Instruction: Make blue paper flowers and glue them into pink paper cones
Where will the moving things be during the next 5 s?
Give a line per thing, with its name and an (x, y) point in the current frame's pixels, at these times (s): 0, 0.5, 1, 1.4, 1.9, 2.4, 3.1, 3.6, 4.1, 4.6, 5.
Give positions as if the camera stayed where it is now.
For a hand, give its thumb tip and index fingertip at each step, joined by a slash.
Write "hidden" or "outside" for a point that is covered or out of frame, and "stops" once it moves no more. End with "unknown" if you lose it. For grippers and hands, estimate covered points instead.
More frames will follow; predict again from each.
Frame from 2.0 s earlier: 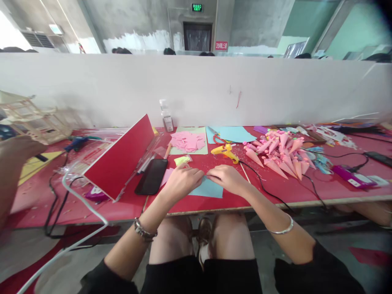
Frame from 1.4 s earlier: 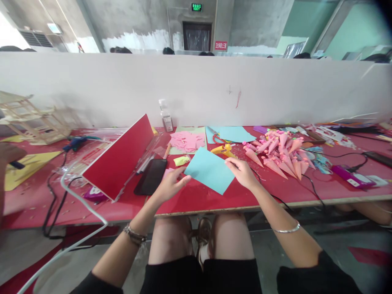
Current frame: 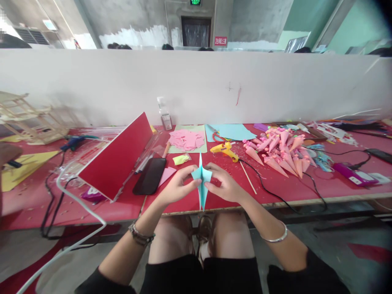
light blue folding paper: (202, 180) (204, 187) (206, 187) (206, 187) (208, 187) (216, 187) (227, 190) (228, 187) (229, 185) (233, 178) (214, 190)
light blue paper half-sheet: hidden hidden hidden hidden hidden (191, 189) (191, 189) (189, 190) (175, 169) (158, 165) (158, 172)
left hand: (203, 180)/(201, 179) (175, 177)/(174, 180) (194, 180)/(197, 173) (197, 179)/(200, 170) (198, 179)/(200, 171) (201, 186)/(202, 175) (201, 186)/(203, 176) (195, 222)/(199, 190) (173, 172)/(176, 170) (183, 178)/(186, 162) (202, 195)/(207, 179)
right hand: (205, 183)/(204, 184) (221, 162)/(226, 169) (219, 172)/(221, 166) (222, 179)/(222, 170) (225, 181)/(225, 172) (226, 189)/(226, 176) (239, 192)/(241, 178) (239, 189)/(245, 175) (239, 189)/(237, 184) (248, 184)/(240, 176) (231, 191)/(219, 189)

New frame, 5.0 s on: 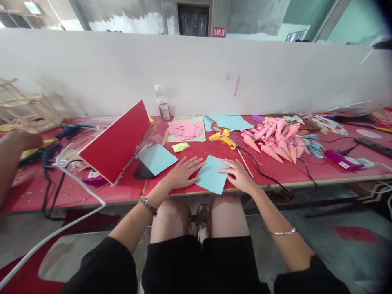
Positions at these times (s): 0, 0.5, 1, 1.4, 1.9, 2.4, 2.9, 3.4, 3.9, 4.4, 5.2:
left hand: (201, 178)/(206, 164) (202, 174)/(208, 167) (207, 178)/(206, 162) (206, 178)/(206, 161) (206, 178)/(206, 163) (205, 180)/(209, 171) (203, 184)/(212, 178) (197, 190)/(205, 186) (208, 174)/(211, 171) (208, 179)/(211, 174) (204, 184)/(209, 170)
right hand: (229, 175)/(218, 173) (224, 176)/(220, 180) (211, 166)/(215, 171) (209, 164)/(213, 167) (209, 163)/(213, 166) stops

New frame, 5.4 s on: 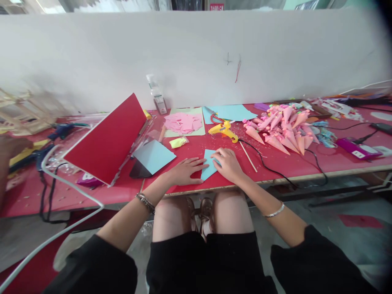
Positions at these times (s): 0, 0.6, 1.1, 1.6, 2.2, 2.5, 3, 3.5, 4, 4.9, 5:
right hand: (215, 161)/(211, 158) (217, 181)/(211, 177) (232, 167)/(227, 164) (235, 165)/(227, 155) (222, 168)/(212, 166) (216, 190)/(209, 170) (213, 177)/(209, 177) (211, 174)/(211, 175) (210, 170)/(216, 172) stops

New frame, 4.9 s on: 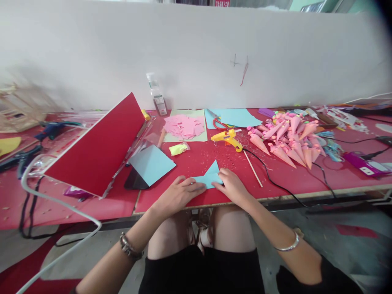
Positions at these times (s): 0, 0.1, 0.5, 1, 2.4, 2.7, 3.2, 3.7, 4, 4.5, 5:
light blue folding paper: (209, 177) (209, 177) (206, 178) (208, 179) (218, 181) (218, 180) (214, 181) (214, 181) (215, 180) (213, 182) (212, 183)
small light blue paper strip: hidden hidden hidden hidden hidden hidden hidden hidden hidden (221, 176) (236, 179)
left hand: (196, 195)/(207, 189) (192, 196)/(203, 189) (182, 200)/(197, 191) (179, 200)/(197, 191) (206, 184)/(211, 178) (205, 183)/(206, 176) (203, 178)/(205, 171) (203, 179)/(206, 174) stops
right hand: (213, 183)/(218, 183) (213, 182)/(218, 183) (213, 187)/(203, 182) (225, 188)/(210, 189) (221, 170)/(214, 177) (216, 165)/(213, 166) (216, 169)/(214, 169) (218, 172)/(216, 169) (220, 176)/(217, 170) (227, 177)/(220, 177) (240, 179)/(232, 181)

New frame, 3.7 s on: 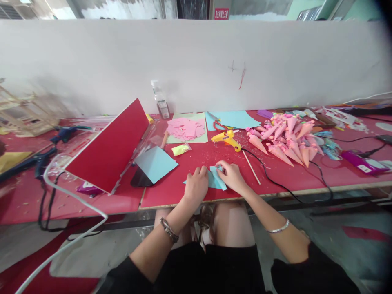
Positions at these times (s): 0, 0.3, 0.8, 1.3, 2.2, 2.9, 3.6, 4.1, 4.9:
light blue folding paper: (214, 179) (215, 178) (214, 180) (212, 181) (206, 179) (207, 174) (207, 183) (205, 179) (203, 179)
small light blue paper strip: hidden hidden (220, 174) (234, 177) (195, 133) (188, 133) stops
left hand: (204, 177)/(206, 172) (204, 178)/(206, 173) (204, 178)/(207, 174) (204, 178)/(207, 173) (190, 139)/(190, 146) (185, 171)/(202, 160) (199, 190)/(203, 186) (198, 190)/(198, 190) (194, 183)/(190, 189)
right hand: (217, 171)/(216, 168) (220, 174)/(217, 168) (226, 175)/(220, 175) (238, 177)/(232, 179) (211, 184)/(215, 160) (219, 175)/(215, 176) (220, 188)/(213, 187) (218, 182)/(218, 186) (212, 177)/(217, 182)

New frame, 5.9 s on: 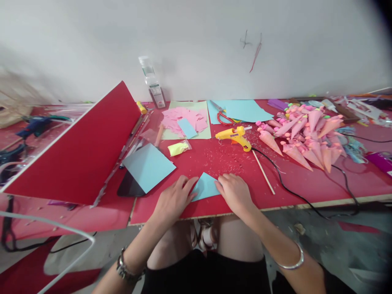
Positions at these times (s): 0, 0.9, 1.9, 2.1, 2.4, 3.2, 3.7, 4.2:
left hand: (194, 192)/(194, 180) (192, 196)/(201, 182) (182, 196)/(202, 193) (181, 196)/(202, 193) (181, 195)/(202, 193) (159, 208)/(187, 203) stops
right hand: (217, 181)/(220, 186) (218, 181)/(219, 185) (206, 214)/(199, 200) (218, 208)/(212, 197) (235, 202)/(229, 193) (236, 197)/(231, 196) (198, 198)/(206, 194) (235, 189)/(239, 183)

